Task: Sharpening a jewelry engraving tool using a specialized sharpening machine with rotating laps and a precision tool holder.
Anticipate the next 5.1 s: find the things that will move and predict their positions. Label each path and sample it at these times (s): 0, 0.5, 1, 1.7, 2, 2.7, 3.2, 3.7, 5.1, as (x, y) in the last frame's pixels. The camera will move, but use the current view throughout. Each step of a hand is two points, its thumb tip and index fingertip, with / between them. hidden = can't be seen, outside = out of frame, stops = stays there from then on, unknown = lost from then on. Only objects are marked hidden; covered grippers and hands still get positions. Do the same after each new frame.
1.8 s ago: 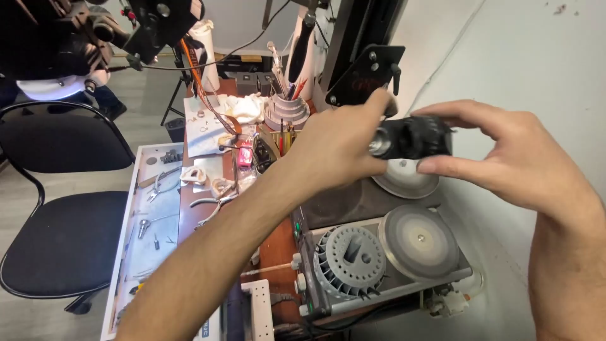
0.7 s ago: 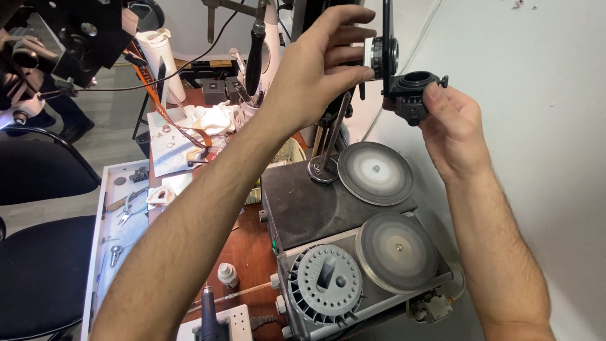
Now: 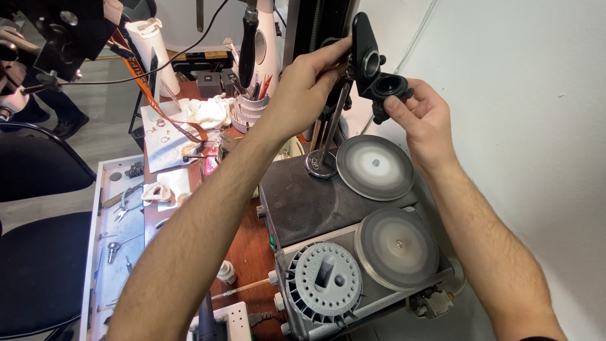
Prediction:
black graver sharpening fixture: (375, 78) (369, 86) (361, 97) (352, 113) (341, 129) (341, 143) (342, 149) (340, 151) (337, 158)
left hand: (334, 71)/(353, 35) (329, 86)/(351, 45) (362, 81)/(357, 81) (349, 84)/(365, 79) (344, 98)/(354, 84) (339, 120)/(343, 101) (339, 126)/(340, 127) (337, 131)/(338, 131) (336, 142)/(337, 142)
right hand: (388, 99)/(389, 87) (372, 117)/(383, 99) (358, 131)/(383, 106) (340, 152)/(377, 129) (353, 160)/(364, 145) (353, 145)/(354, 136) (351, 145)/(353, 144) (350, 148)/(350, 144) (345, 150)/(342, 151)

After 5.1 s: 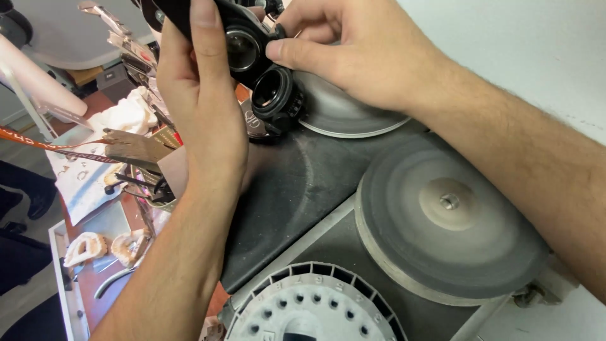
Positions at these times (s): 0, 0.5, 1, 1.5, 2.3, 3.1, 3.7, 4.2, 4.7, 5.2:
left hand: (204, 8)/(229, 26) (196, 13)/(227, 19) (196, 10)/outside (196, 11)/(236, 17) (199, 13)/(241, 16) (197, 10)/(238, 21) (193, 10)/(241, 21) (196, 11)/(240, 21) (196, 11)/(239, 18) (193, 11)/(241, 23)
right hand: (268, 51)/(268, 58) (269, 53)/(279, 59) (267, 55)/(277, 57) (269, 57)/(278, 59) (270, 58)/(295, 67) (267, 60)/(307, 71) (267, 60)/(309, 72) (265, 59)/(309, 72) (268, 58)/(301, 66) (266, 62)/(304, 73)

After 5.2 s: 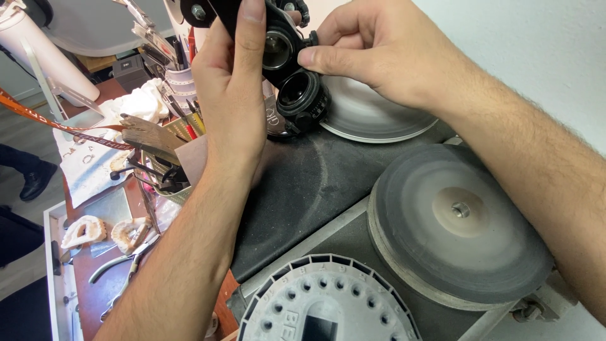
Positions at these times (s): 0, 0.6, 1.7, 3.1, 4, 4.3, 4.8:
left hand: (251, 3)/(287, 19) (255, 7)/(286, 20) (257, 8)/(279, 33) (245, 10)/(252, 55) (234, 4)/outside (234, 11)/(258, 10) (234, 21)/(258, 17)
right hand: (299, 60)/(334, 74) (300, 59)/(338, 75) (304, 54)/(322, 67) (300, 54)/(302, 56) (302, 45)/(299, 41) (297, 49)/(287, 45) (291, 57)/(290, 52)

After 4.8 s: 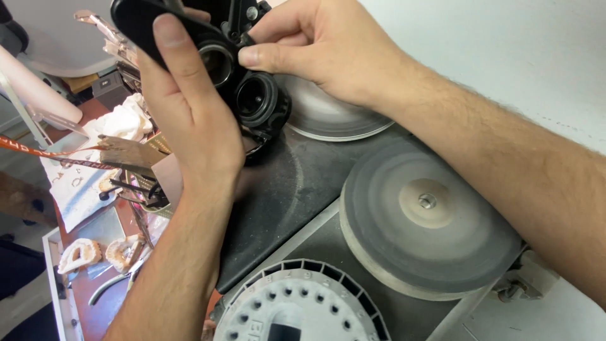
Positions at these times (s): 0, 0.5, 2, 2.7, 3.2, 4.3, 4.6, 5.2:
left hand: (162, 33)/(199, 24) (169, 37)/(207, 31) (175, 38)/(213, 37) (173, 40)/(204, 33) (178, 43)/(198, 25) (173, 45)/(192, 20) (167, 43)/(205, 35) (170, 46)/(198, 22)
right hand: (245, 60)/(246, 54) (242, 65)/(239, 62) (245, 58)/(246, 63) (261, 13)/(265, 29) (258, 11)/(264, 29) (254, 24)/(261, 58) (246, 74)/(251, 54) (246, 74)/(251, 55)

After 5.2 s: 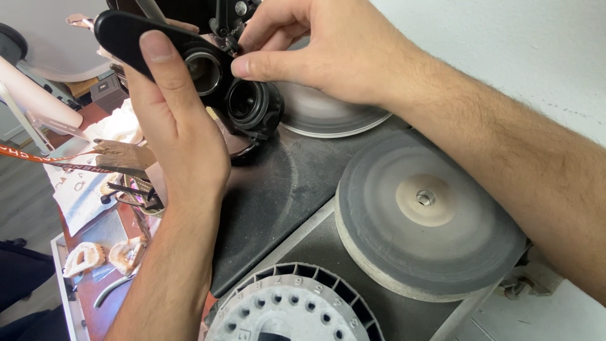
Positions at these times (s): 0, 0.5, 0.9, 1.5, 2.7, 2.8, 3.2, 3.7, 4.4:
left hand: (147, 47)/(181, 21) (140, 44)/(190, 34) (145, 42)/(187, 30) (149, 47)/(179, 21) (156, 49)/(171, 14) (158, 48)/(175, 16) (160, 50)/(170, 16) (157, 46)/(145, 1) (157, 44)/(162, 8)
right hand: (235, 72)/(240, 52) (236, 74)/(244, 54) (237, 71)/(245, 53) (242, 18)/(254, 45) (246, 15)/(253, 46) (247, 18)/(252, 46) (245, 31)/(259, 52) stops

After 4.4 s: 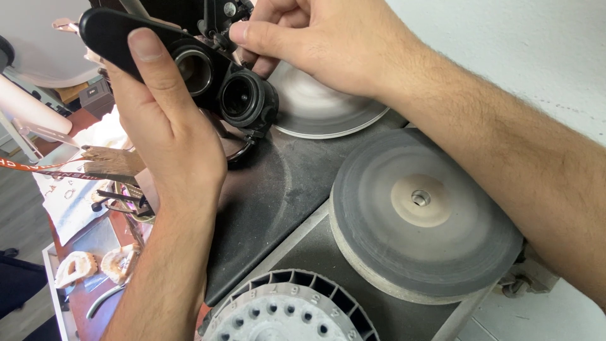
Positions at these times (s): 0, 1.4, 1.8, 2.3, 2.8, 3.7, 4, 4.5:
left hand: (137, 47)/(144, 9) (134, 46)/(157, 15) (144, 47)/(137, 7) (143, 48)/(129, 7) (145, 49)/(136, 5) (133, 50)/(143, 5) (127, 45)/(171, 32) (132, 46)/(151, 15)

